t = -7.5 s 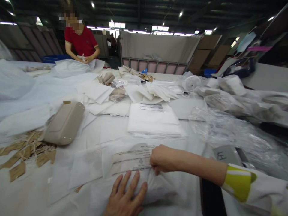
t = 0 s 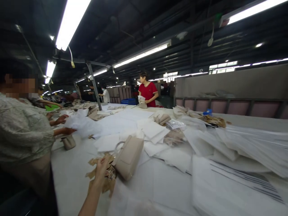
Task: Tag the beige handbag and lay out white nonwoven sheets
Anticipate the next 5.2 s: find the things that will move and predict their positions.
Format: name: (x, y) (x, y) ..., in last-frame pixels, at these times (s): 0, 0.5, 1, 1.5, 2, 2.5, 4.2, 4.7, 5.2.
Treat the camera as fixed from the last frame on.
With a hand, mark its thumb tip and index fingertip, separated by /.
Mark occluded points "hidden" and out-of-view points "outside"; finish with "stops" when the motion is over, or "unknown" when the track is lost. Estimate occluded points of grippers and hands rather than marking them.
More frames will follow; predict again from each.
beige handbag: (129, 157) (132, 158) outside outside outside outside outside outside outside
left hand: (106, 155)/(106, 158) (124, 141)/(124, 145) (163, 157)/(170, 162) outside outside outside outside outside outside

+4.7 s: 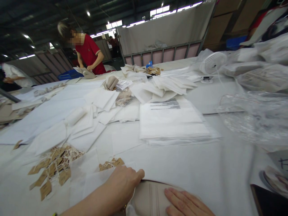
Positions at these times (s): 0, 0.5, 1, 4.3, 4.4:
beige handbag: (152, 200) (147, 206) (157, 197) hidden hidden
left hand: (133, 178)/(138, 181) (139, 178)/(143, 183) (131, 208)/(118, 165) unknown

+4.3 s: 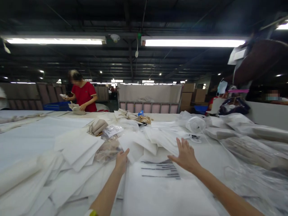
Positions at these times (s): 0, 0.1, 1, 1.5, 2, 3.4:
bunch of white nonwoven sheets: (151, 143) (147, 144) (137, 143) (80, 178) (81, 182) (81, 182)
white nonwoven sheet: hidden hidden (184, 149) (184, 149) (176, 148) outside
white nonwoven sheet: hidden hidden hidden (121, 171) (121, 171) (120, 177)
right hand: (171, 154)/(178, 139) (163, 146)/(167, 133) (151, 155)/(150, 143) outside/(84, 183) (173, 152)/(174, 148) outside

